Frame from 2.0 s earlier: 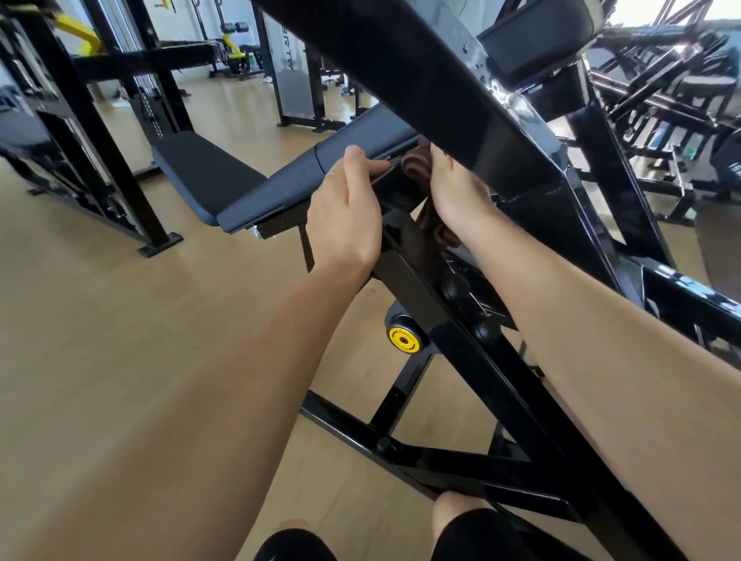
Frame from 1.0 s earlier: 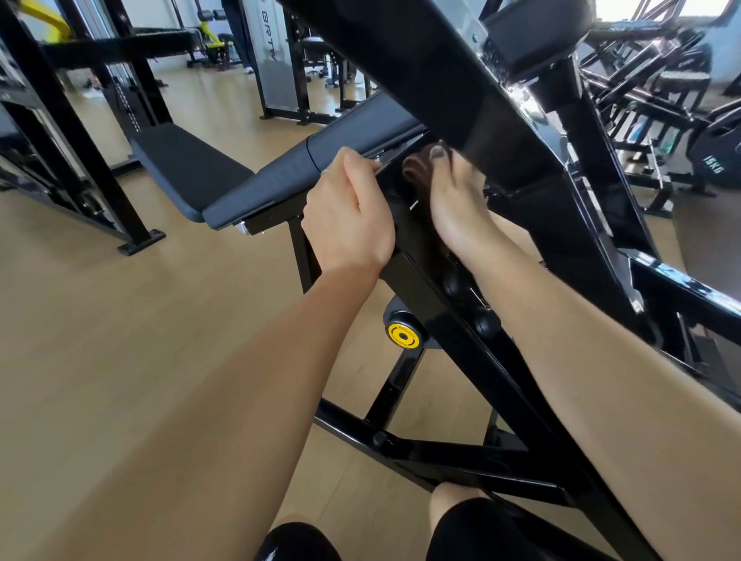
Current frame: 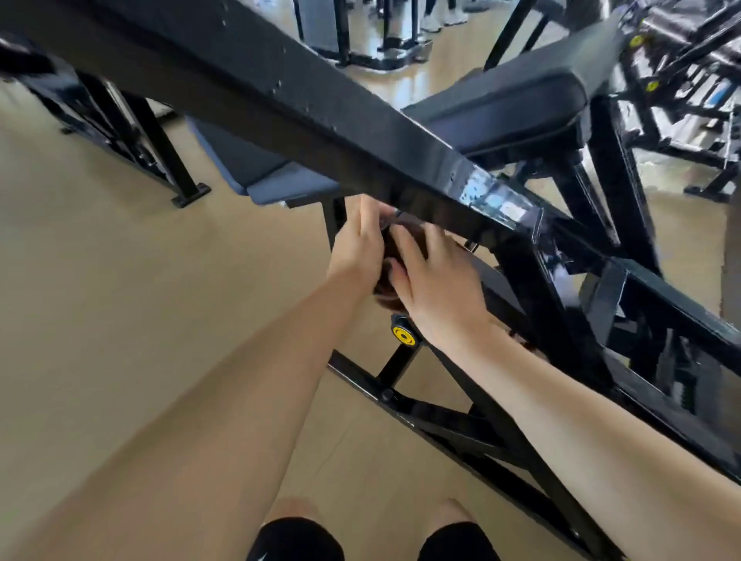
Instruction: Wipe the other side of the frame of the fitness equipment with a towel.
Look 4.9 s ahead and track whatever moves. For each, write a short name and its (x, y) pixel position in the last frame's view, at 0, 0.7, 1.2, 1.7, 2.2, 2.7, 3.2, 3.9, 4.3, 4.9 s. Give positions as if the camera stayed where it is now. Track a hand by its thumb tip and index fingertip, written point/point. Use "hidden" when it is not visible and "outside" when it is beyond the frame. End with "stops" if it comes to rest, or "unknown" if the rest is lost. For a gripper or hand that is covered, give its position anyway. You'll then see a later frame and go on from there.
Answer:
brown towel: (394, 264) outside outside outside (287, 19) outside (285, 26) (502, 161) (444, 138) (537, 212)
left hand: (371, 202)/(398, 224) outside/(54, 99) outside outside outside outside outside (358, 95)/(332, 127) (370, 73)/(329, 128) (436, 156)/(431, 148)
right hand: (396, 257)/(406, 230) outside outside outside outside/(311, 8) outside (289, 18)/outside (499, 150)/(514, 152) (452, 132)/(457, 129) (561, 205)/(554, 215)

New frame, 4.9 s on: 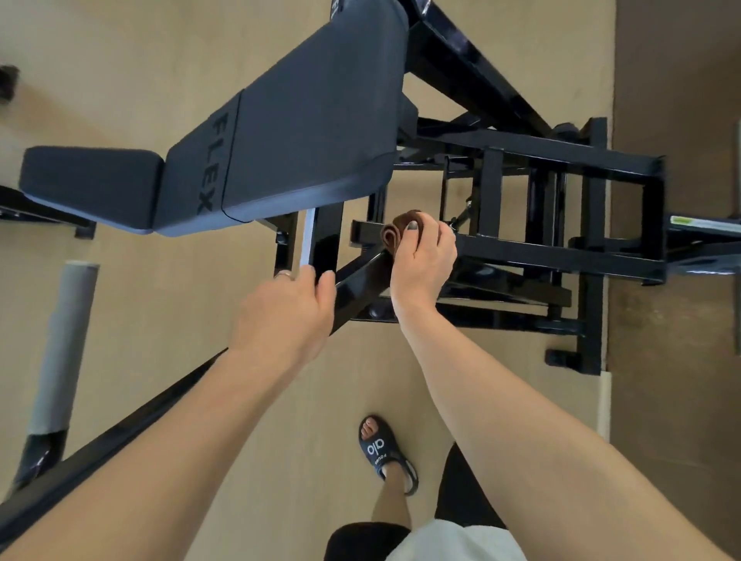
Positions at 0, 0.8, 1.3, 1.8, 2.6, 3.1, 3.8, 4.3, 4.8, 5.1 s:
brown towel: (402, 231) (430, 237) (491, 260) (490, 259) (550, 285) (548, 290) (525, 299) (541, 315) (498, 357) (485, 340)
left hand: (315, 291)/(307, 274) (370, 253)/(364, 242) (418, 240)/(394, 241) (457, 264)/(451, 255) (501, 258)/(473, 257) (488, 251)/(467, 260) (514, 289)/(512, 270) (522, 295)/(509, 275) (513, 352)/(516, 344) (453, 337)/(447, 331)
right hand: (414, 226)/(416, 220) (446, 238)/(450, 231) (506, 258)/(510, 255) (497, 258)/(513, 260) (566, 286)/(570, 286) (568, 283)/(573, 280) (533, 301)/(539, 281) (556, 311)/(560, 297) (511, 348)/(514, 344) (494, 331)/(498, 326)

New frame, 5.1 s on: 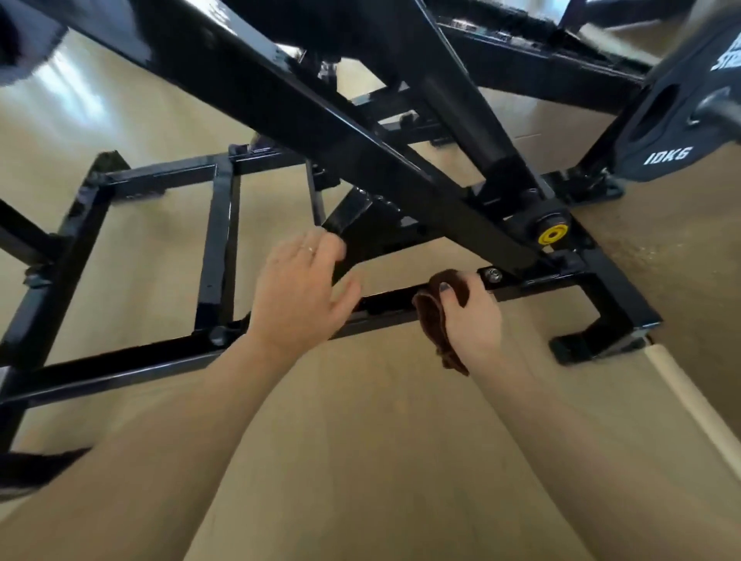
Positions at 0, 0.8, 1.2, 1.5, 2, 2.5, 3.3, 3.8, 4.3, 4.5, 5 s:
brown towel: (440, 312) (411, 295) (358, 311) (441, 294) (396, 312) (323, 357) (335, 357) (357, 325) (392, 258) (385, 252) (371, 270)
left hand: (359, 267)/(340, 255) (338, 250)/(318, 250) (336, 251)/(315, 249) (336, 249)/(317, 248) (336, 250)/(315, 251) (337, 250)/(316, 251) (336, 249)/(316, 252) (336, 248)/(316, 251) stops
right hand: (447, 280)/(450, 274) (405, 295)/(422, 267) (354, 317)/(356, 282) (441, 278)/(457, 257) (391, 299)/(395, 270) (315, 319)/(322, 295) (318, 324)/(318, 294) (352, 310)/(356, 280) (398, 251)/(398, 214) (397, 220)/(408, 197) (375, 238)/(376, 215)

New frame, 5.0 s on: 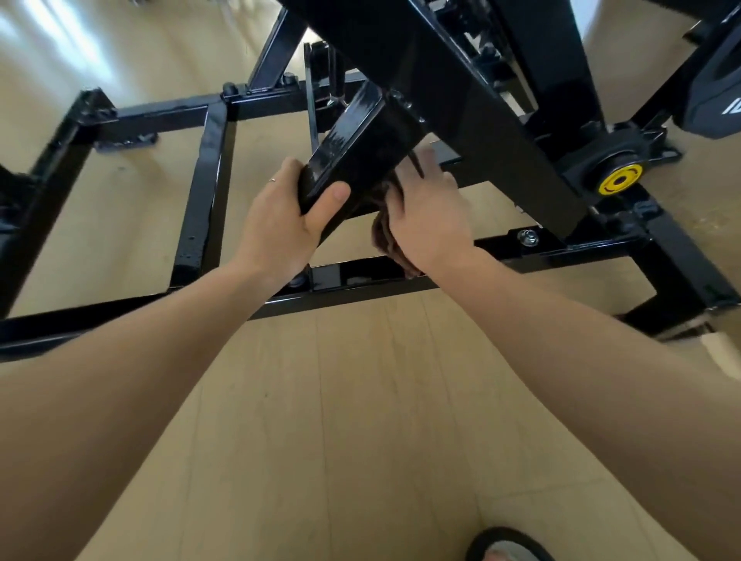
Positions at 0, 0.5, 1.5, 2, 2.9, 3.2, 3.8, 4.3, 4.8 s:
brown towel: (386, 226) (340, 318) (235, 222) (336, 106) (325, 157) (355, 136) (363, 133) (296, 211) (281, 241)
left hand: (343, 184)/(321, 189) (344, 186)/(321, 191) (220, 145)/(201, 149) (341, 75)/(340, 96) (306, 137)/(315, 165) (341, 158)/(324, 168) (378, 135)/(366, 81) (314, 230)/(296, 182) (290, 270)/(272, 224)
right hand: (393, 184)/(396, 156) (331, 289)/(326, 263) (315, 245)/(300, 252) (350, 250)/(346, 173) (354, 223)/(342, 176) (393, 191)/(373, 152) (359, 214)/(360, 145) (350, 243)/(370, 145) (359, 233)/(376, 154)

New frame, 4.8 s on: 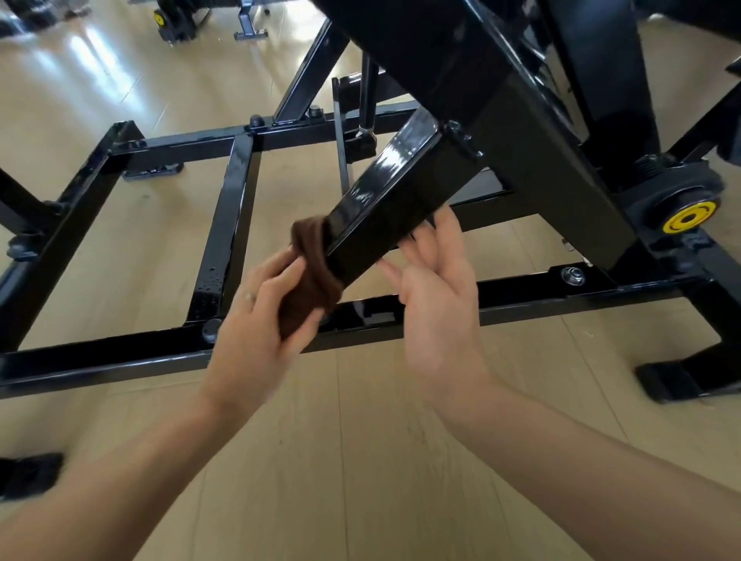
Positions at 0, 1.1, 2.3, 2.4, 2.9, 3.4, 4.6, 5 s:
brown towel: (310, 278) (276, 303) (206, 327) (211, 328) (210, 328) (214, 324) (229, 258) (226, 282)
left hand: (319, 310)/(301, 260) (301, 298)/(288, 271) (194, 318)/(189, 310) (206, 334)/(202, 323) (204, 306)/(205, 310) (200, 308)/(199, 305) (214, 248)/(227, 239) (217, 290)/(229, 282)
right hand: (401, 274)/(419, 188) (265, 251)/(270, 227) (276, 337)/(272, 308) (281, 333)/(271, 306) (274, 332)/(269, 306) (264, 336)/(268, 312) (261, 336)/(260, 315) (256, 337)/(260, 310)

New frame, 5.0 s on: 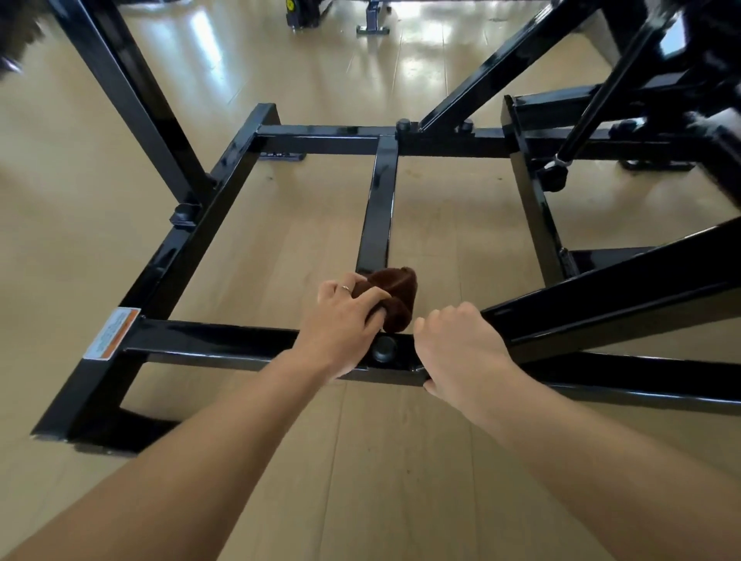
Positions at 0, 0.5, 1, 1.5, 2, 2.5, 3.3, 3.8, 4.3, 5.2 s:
brown towel: (389, 296) (396, 303) (394, 302) (395, 242) (390, 294) (392, 198) (382, 199) (370, 300) (351, 355) (327, 342)
left hand: (382, 304)/(388, 296) (389, 309)/(399, 317) (392, 315)/(399, 316) (393, 230)/(398, 231) (374, 303)/(388, 296) (382, 194)/(385, 189) (383, 201)/(378, 191) (359, 327)/(361, 331) (358, 377)/(365, 314) (373, 374)/(367, 313)
right hand: (424, 366)/(431, 337) (423, 354)/(425, 338) (420, 362)/(421, 341) (429, 349)/(436, 349) (408, 373)/(422, 350) (403, 364)/(401, 344) (407, 366)/(400, 342) (394, 379)/(401, 351) stops

